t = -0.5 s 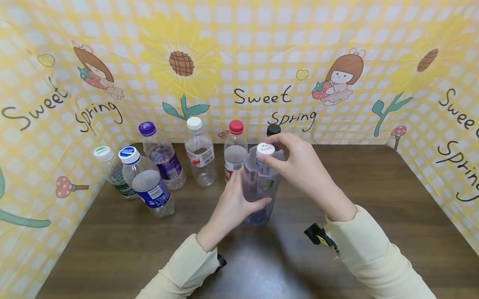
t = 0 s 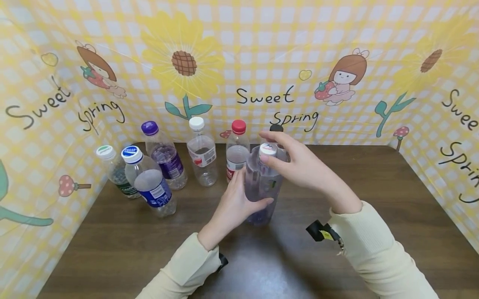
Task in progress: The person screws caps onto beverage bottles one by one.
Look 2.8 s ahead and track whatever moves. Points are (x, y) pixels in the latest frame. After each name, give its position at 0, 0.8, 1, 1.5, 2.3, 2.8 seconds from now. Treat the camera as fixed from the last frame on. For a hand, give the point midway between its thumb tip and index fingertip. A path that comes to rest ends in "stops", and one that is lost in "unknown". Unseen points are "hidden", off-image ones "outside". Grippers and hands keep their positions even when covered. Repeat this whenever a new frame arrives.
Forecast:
left hand: (253, 181) (253, 181) (253, 181) (252, 181) (254, 181) (235, 164)

